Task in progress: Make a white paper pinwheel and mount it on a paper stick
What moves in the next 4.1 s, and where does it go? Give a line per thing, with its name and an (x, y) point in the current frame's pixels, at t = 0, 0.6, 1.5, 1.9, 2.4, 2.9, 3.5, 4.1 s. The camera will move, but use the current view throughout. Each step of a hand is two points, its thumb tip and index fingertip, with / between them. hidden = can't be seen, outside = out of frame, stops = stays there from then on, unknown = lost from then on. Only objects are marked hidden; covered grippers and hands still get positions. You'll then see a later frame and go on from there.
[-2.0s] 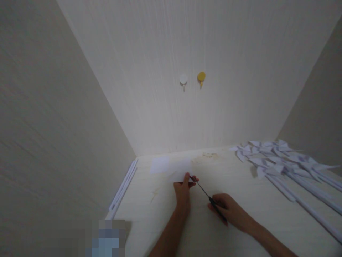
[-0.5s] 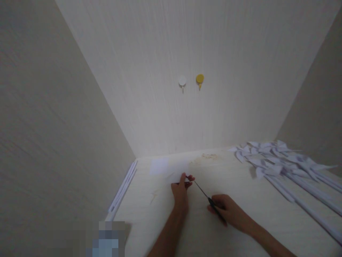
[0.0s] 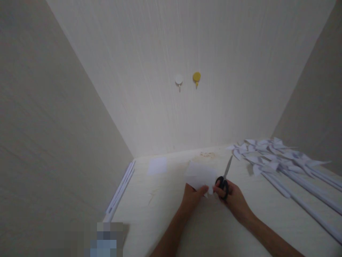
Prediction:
black-handled scissors: (224, 178) (222, 181) (225, 182) (225, 181) (225, 183) (233, 177) (229, 179) (223, 187)
left hand: (207, 186)/(206, 180) (207, 186)/(207, 181) (208, 189)/(208, 183) (206, 186)/(205, 183) (205, 186)/(202, 179) (199, 180)/(199, 180) (204, 184)/(204, 183) (202, 182)/(201, 178)
right hand: (212, 187)/(217, 190) (211, 194)/(217, 193) (214, 193)/(218, 189) (214, 191)/(217, 189) (212, 193)/(218, 191) (217, 184)/(223, 183) (213, 186)/(221, 187) (209, 197)/(214, 192)

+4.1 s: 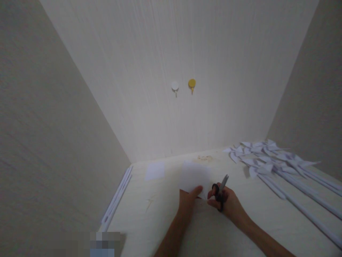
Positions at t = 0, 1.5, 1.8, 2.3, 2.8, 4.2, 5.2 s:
black-handled scissors: (221, 191) (222, 189) (222, 193) (223, 193) (222, 193) (223, 191) (208, 203)
white paper square with slits: (194, 181) (196, 179) (195, 180) (196, 179) (196, 179) (198, 181) (175, 177)
left hand: (201, 186)/(199, 182) (203, 188)/(200, 185) (202, 187)/(200, 185) (202, 187)/(199, 185) (202, 188)/(201, 186) (205, 191)/(205, 189) (183, 177)/(187, 181)
right hand: (208, 201)/(212, 196) (208, 197)/(213, 196) (208, 203)/(212, 197) (207, 200)/(212, 197) (208, 198)/(213, 196) (207, 195)/(216, 197) (204, 209)/(218, 220)

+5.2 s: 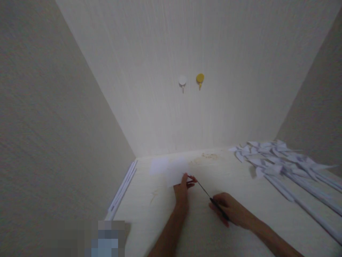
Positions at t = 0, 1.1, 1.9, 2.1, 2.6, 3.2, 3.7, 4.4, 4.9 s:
black-handled scissors: (211, 199) (211, 200) (211, 199) (211, 200) (213, 192) (225, 181) stops
white paper square with slits: (178, 173) (179, 173) (178, 173) (179, 173) (179, 173) (200, 178) (200, 178) (201, 177) (202, 178)
left hand: (187, 173)/(190, 177) (188, 174)/(191, 177) (188, 174)/(191, 177) (188, 174)/(191, 177) (190, 175)/(193, 178) (210, 188)/(212, 192) (209, 187)/(209, 188) (210, 188)/(210, 189) (210, 188)/(210, 190)
right hand: (207, 206)/(221, 217) (207, 205)/(221, 217) (207, 205)/(220, 217) (207, 204)/(220, 217) (209, 199)/(217, 205) (213, 189)/(219, 192) (213, 194)/(218, 193) stops

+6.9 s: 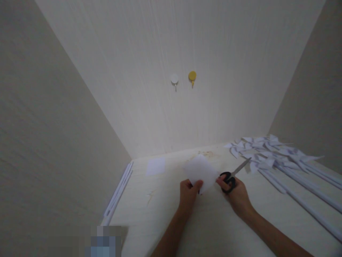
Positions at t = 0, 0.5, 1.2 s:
left hand: (202, 180)/(200, 190) (210, 191)/(208, 188) (213, 197)/(211, 187)

